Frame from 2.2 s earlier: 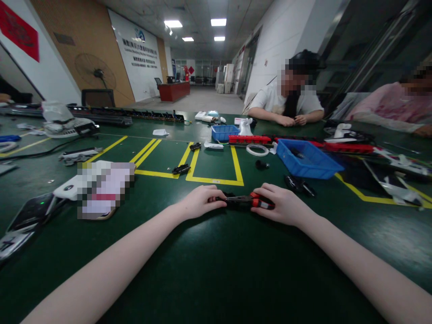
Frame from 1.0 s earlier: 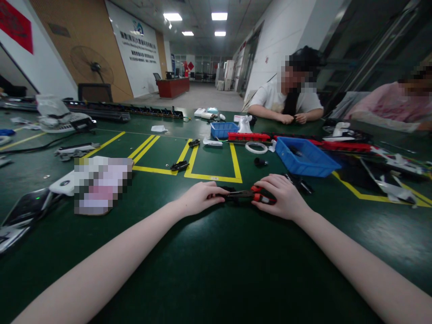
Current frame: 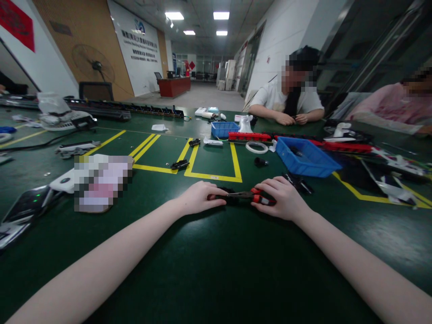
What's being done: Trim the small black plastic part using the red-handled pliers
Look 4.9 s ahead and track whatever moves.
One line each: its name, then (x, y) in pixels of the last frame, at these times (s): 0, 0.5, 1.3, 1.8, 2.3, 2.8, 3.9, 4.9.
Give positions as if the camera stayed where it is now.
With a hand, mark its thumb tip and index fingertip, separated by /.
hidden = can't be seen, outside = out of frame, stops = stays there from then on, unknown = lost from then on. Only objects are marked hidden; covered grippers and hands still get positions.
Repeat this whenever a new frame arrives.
right hand: (254, 203)/(254, 190) (254, 203)/(253, 190) (255, 204)/(251, 184) (256, 198)/(250, 184) (261, 193)/(254, 183) (260, 196)/(257, 188) (256, 200)/(252, 191) (257, 202)/(255, 196)

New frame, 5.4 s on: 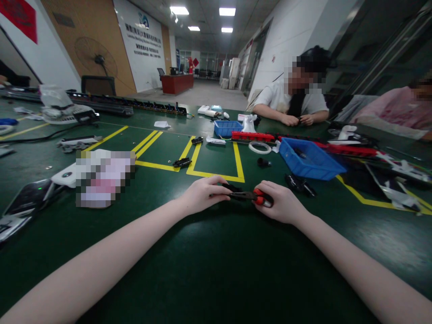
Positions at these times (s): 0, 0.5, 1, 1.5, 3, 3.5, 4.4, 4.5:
red-handled pliers: (256, 197) (256, 197) (256, 194) (255, 196) (264, 186) (266, 197) (270, 193) (269, 192)
small black plastic part: (232, 191) (232, 190) (231, 188) (231, 191) (228, 200) (228, 198) (222, 196) (221, 193)
left hand: (227, 198)/(232, 195) (227, 198)/(231, 194) (226, 196)/(231, 193) (226, 199)/(231, 195) (219, 194)/(232, 193) (222, 199)/(228, 198) (218, 196)/(216, 196) (217, 194)/(216, 195)
right hand: (257, 202)/(257, 197) (257, 202)/(256, 197) (257, 200)/(256, 195) (257, 201)/(256, 194) (264, 189)/(263, 187) (257, 201)/(269, 198) (258, 192)/(272, 193) (259, 192)/(271, 192)

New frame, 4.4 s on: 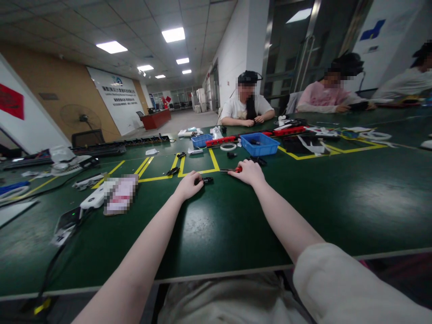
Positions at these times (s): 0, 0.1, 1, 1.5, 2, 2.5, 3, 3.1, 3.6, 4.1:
red-handled pliers: (236, 170) (235, 170) (236, 171) (239, 176) (234, 178) (233, 181) stops
small black plastic part: (205, 181) (204, 180) (204, 179) (204, 179) (209, 183) (216, 187) stops
left hand: (202, 181)/(201, 182) (201, 181)/(201, 182) (201, 179)/(202, 181) (203, 181)/(203, 182) (205, 186)/(208, 185) (213, 188)/(215, 190) stops
right hand: (228, 172)/(238, 171) (228, 171)/(238, 170) (228, 171)/(237, 172) (237, 180)/(244, 176) (239, 181)/(238, 171) (239, 185)/(231, 175) (240, 186)/(232, 176) (240, 185)/(234, 176) (239, 186)/(235, 177) (240, 188)/(234, 180)

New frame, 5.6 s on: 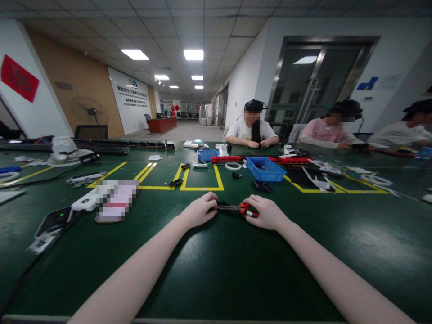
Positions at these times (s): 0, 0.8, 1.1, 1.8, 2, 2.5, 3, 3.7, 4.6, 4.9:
left hand: (216, 211)/(216, 212) (216, 211)/(223, 209) (217, 211)/(223, 208) stops

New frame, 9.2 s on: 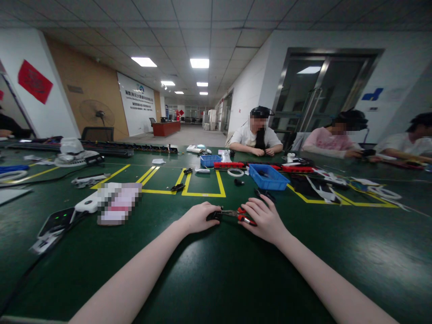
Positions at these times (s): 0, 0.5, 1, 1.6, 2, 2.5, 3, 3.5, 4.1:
right hand: (242, 220)/(239, 207) (241, 222)/(240, 209) (243, 224)/(242, 204) (245, 225)/(248, 216) (245, 224)/(249, 214) (241, 223)/(244, 210) stops

